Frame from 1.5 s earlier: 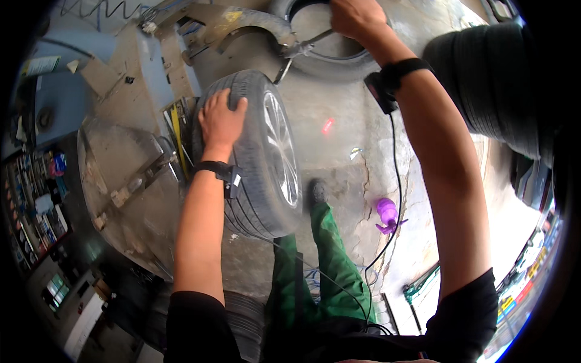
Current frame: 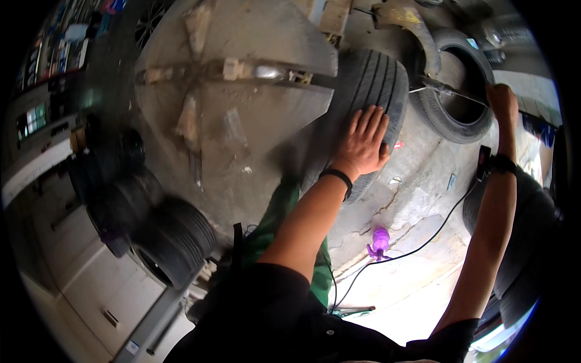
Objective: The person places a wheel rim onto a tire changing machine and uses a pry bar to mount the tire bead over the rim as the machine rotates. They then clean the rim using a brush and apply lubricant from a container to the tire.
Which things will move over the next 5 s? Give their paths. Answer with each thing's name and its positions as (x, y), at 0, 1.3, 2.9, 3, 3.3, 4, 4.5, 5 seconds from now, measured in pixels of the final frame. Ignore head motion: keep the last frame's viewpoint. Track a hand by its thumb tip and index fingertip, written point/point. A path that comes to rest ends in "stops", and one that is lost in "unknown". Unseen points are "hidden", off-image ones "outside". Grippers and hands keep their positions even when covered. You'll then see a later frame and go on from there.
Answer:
car wheel with grey tire and silver rim: (359, 118) hidden (366, 115) (365, 115) (364, 116) (383, 128) (382, 125) (361, 113)
right hand: (489, 83)/(494, 93) (491, 87)/(492, 94) (493, 89)/(494, 96) (493, 89)/(493, 96) (498, 90)/(492, 94) (500, 75)/(488, 80) (501, 89)/(490, 93) (416, 77)/(413, 80)

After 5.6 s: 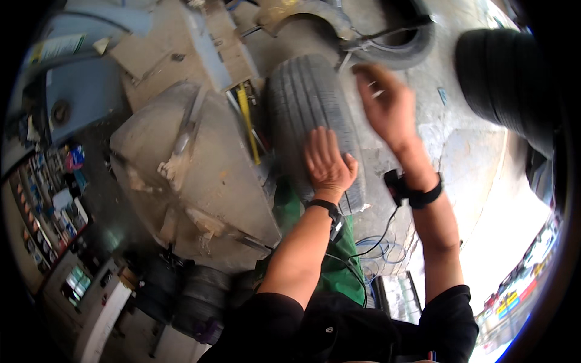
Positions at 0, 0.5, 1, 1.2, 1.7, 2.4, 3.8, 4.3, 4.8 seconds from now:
car wheel with grey tire and silver rim: (313, 132) (326, 131) (334, 140) (333, 142) (325, 145) (326, 145) hidden (315, 126) (298, 141)
bead breaker arm with blade and lever handle: (354, 44) (354, 44) (354, 44) (354, 44) (354, 44) (354, 44) (359, 50) (365, 55) (351, 57)
left hand: (347, 154)/(330, 130) (336, 156)/(324, 133) (332, 158)/(321, 134) (331, 158)/(320, 135) (319, 162)/(313, 140) (318, 162)/(314, 139) unknown
right hand: (360, 79)/(357, 71) (359, 169)/(360, 168) (356, 180)/(353, 187) (356, 181)/(353, 188) (370, 185)/(366, 193) (377, 169)/(374, 178) (406, 36)/(408, 32) (454, 79)/(447, 75) (348, 124)/(345, 130)

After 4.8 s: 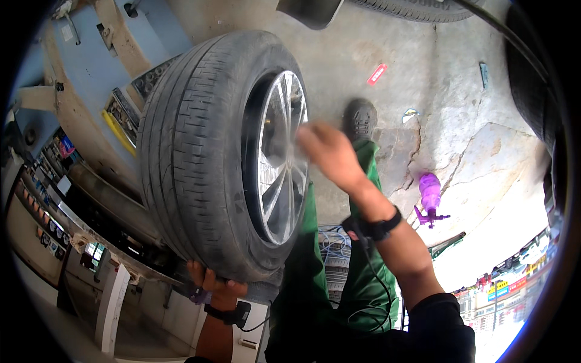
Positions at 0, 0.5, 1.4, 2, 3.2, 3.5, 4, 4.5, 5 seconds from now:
car wheel with grey tire and silver rim: (222, 154) (227, 155) (232, 152) (255, 159) (265, 153) (268, 179) (263, 171) (261, 162) (254, 179)
left hand: (233, 280)/(211, 265) (237, 285)/(213, 269) (225, 271)/(198, 252) (220, 256)/(224, 238) (229, 255)/(227, 239) (232, 267)/(214, 243) (171, 185)/(153, 169) (179, 201)/(140, 169) (219, 252)/(177, 226)
right hand: (304, 129)/(302, 135) (269, 124)/(272, 126) (298, 168)/(303, 163) (312, 194)/(318, 193) (310, 181)/(312, 172) (308, 200)/(323, 200) (296, 168)/(294, 179) (300, 196)/(289, 194) (319, 182)/(319, 162)

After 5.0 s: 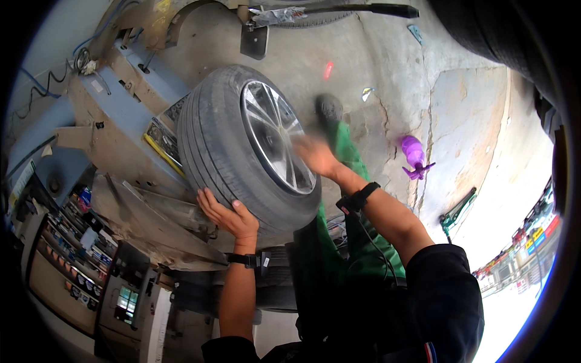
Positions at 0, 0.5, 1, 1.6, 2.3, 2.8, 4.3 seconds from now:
car wheel with grey tire and silver rim: (248, 148) (249, 174) (273, 213) (300, 232) (291, 255) (280, 252) (251, 158)
left hand: (235, 200)/(206, 189) (276, 233)/(247, 225) (306, 247)/(287, 247) (298, 251)/(298, 244) (318, 267)/(306, 264) (300, 254)/(276, 257) (280, 193)/(253, 194)
right hand: (293, 149)/(293, 139) (265, 129)/(272, 115) (263, 181)/(283, 150) (295, 215)/(315, 190) (290, 266)/(275, 251) (290, 253)/(269, 248) (286, 125)/(312, 105)

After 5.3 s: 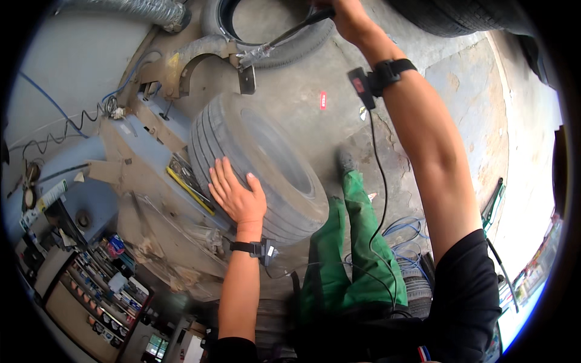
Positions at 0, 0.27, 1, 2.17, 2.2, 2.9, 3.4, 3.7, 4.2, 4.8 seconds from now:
car wheel with grey tire and silver rim: (257, 169) (257, 162) (253, 172) (251, 169) (251, 170) (253, 171) (252, 175) (251, 176) (251, 178) (254, 186)
bead breaker arm with blade and lever handle: (251, 56) (240, 61) (236, 71) (234, 73) (233, 73) (231, 76) (208, 80) (222, 116) stops
left hand: (248, 175)/(224, 159) (246, 168)/(223, 150) (240, 174)/(217, 157) (250, 183)/(224, 166) (250, 183)/(224, 166) (249, 187)/(224, 170) (246, 198)/(221, 181) (247, 198)/(221, 182) (248, 200)/(222, 184) (249, 201)/(227, 186)
right hand: outside outside/(220, 0) (201, 7)/(204, 16) (198, 16)/(204, 31) (197, 16)/(205, 32) (190, 18)/(198, 30) (179, 53)/(195, 53) (170, 61)/(188, 51) (171, 60)/(190, 46) (206, 86)/(218, 73)

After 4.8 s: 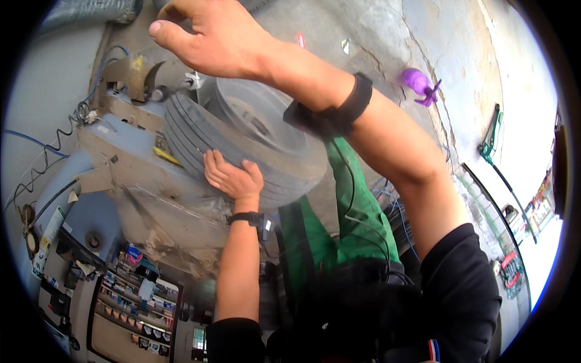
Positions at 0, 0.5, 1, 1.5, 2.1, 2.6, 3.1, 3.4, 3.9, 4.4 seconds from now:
car wheel with grey tire and silver rim: (245, 141) (251, 139) (257, 135) (255, 139) (257, 141) (242, 145) (217, 136) (213, 126) (217, 128) (214, 133)
bead breaker arm with blade and lever handle: (191, 83) (191, 83) (191, 83) (191, 83) (191, 83) (189, 44) (203, 29) (213, 21) (212, 7) (214, 19)
left hand: (244, 159)/(216, 150) (236, 161)/(211, 151) (232, 162)/(208, 150) (235, 168)/(210, 156) (238, 166)/(212, 156) (240, 165)/(214, 155) (248, 167)/(221, 155) (249, 168)/(225, 156) (250, 171)/(226, 160) (249, 166)/(225, 155)
right hand: (158, 31)/(171, 22) (309, 67)/(306, 68) (337, 119)/(330, 122) (320, 131)/(316, 136) (344, 126)/(338, 129) (158, 9)/outside outside outside outside outside

